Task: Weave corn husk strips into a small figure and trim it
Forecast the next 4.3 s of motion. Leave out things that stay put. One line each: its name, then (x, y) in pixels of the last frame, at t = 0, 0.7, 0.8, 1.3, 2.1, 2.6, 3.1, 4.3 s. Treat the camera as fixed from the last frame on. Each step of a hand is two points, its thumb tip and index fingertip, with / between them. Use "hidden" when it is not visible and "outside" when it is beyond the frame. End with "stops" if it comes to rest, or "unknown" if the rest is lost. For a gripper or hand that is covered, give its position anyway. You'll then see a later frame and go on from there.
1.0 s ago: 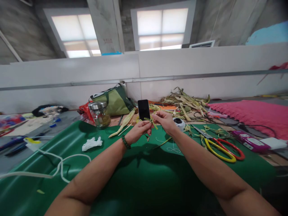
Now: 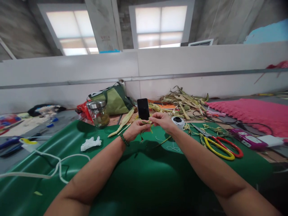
left hand: (153, 125)/(152, 126) (152, 127)/(150, 124) (153, 128)/(149, 125) (153, 126)/(148, 124) (154, 123)/(152, 125) (152, 121)/(151, 123) (151, 122)/(149, 121) (143, 114)/(144, 122)

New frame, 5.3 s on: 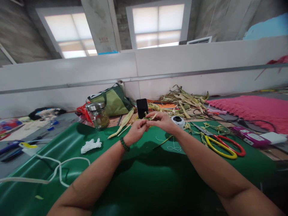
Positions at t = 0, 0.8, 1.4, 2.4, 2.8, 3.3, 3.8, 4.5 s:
small woven corn husk figure: (148, 118) (149, 120) (146, 122) (147, 127) (146, 122) (147, 123) (148, 128) (147, 124)
left hand: (152, 124)/(148, 129) (150, 124)/(147, 130) (148, 118)/(150, 121) (152, 131)/(153, 133) (149, 124)/(148, 118) (151, 124)/(150, 128) (154, 132)/(155, 133) (150, 125)/(152, 125)
right hand: (146, 124)/(149, 122) (147, 118)/(151, 123) (148, 124)/(151, 119) (146, 126)/(153, 131) (146, 124)/(150, 126) (147, 123)/(154, 125) (146, 124)/(155, 130) (147, 121)/(152, 123)

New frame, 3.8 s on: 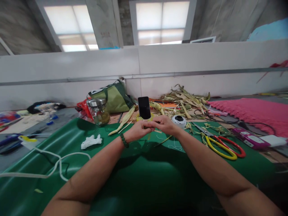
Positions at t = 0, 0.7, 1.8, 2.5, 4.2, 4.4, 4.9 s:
small woven corn husk figure: (149, 125) (149, 121) (136, 139) stops
long green corn husk strip: hidden hidden hidden hidden (203, 106) (206, 104) (209, 77)
narrow pale corn husk strip: (125, 127) hidden hidden (123, 101) hidden (131, 123) (127, 129)
left hand: (156, 130)/(157, 131) (152, 123)/(153, 124) (138, 124)/(134, 128) (130, 109)/(130, 108) unknown
right hand: (148, 122)/(156, 128) (150, 119)/(154, 122) (152, 134)/(154, 136) (145, 125)/(145, 127) (197, 115)/(198, 112) (203, 108)/(204, 105) (207, 88)/(206, 85)

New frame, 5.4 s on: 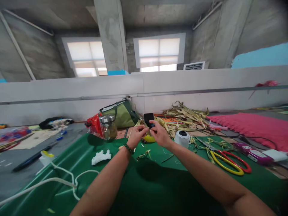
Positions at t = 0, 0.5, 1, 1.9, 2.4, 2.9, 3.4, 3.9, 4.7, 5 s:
long green corn husk strip: (149, 127) (149, 130) (143, 130) (155, 127) (160, 124) (165, 127) (155, 122) (150, 122) (164, 112) (155, 120)
left hand: (151, 128)/(147, 132) (153, 130)/(149, 134) (146, 125)/(142, 128) (155, 139)/(152, 137) (162, 136)/(160, 141) (162, 137)/(163, 143) (154, 129)/(150, 131) unknown
right hand: (150, 130)/(148, 123) (152, 133)/(152, 128) (154, 158)/(154, 157) (155, 126)/(156, 133) (159, 121)/(157, 125) (179, 109)/(177, 113) (151, 131)/(154, 134) (155, 132)/(157, 135) (162, 119)/(164, 124) (154, 128)/(156, 135)

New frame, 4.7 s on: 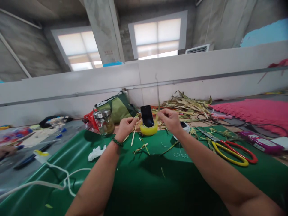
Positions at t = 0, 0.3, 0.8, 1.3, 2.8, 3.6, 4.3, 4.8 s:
long green corn husk strip: (159, 103) (150, 112) (147, 114) (142, 118) (144, 121) (144, 119) (147, 115) (145, 117)
left hand: (138, 120)/(139, 122) (155, 131)/(153, 135) (153, 129)/(152, 133) (149, 123)/(145, 126) (151, 127)/(149, 127) (150, 128)/(147, 124) stops
right hand: (157, 112)/(160, 116) (149, 122)/(152, 129) (149, 123)/(152, 129) (145, 129)/(148, 132) (146, 129)/(153, 126) (149, 128)/(148, 131) (148, 127)/(152, 121) (148, 125)/(152, 122)

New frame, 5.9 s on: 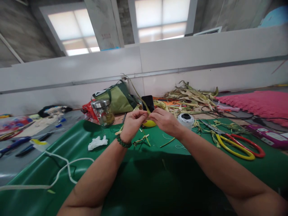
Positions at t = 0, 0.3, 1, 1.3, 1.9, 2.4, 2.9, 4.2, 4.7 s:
long green corn husk strip: (145, 106) (145, 109) (147, 110) (147, 110) (145, 111) (146, 109) (146, 109) (146, 114) (145, 107)
right hand: (150, 118)/(148, 121) (151, 116)/(150, 118) (151, 118)/(153, 117) (151, 118)/(154, 114) (149, 119)/(152, 115) (147, 113)/(151, 118) stops

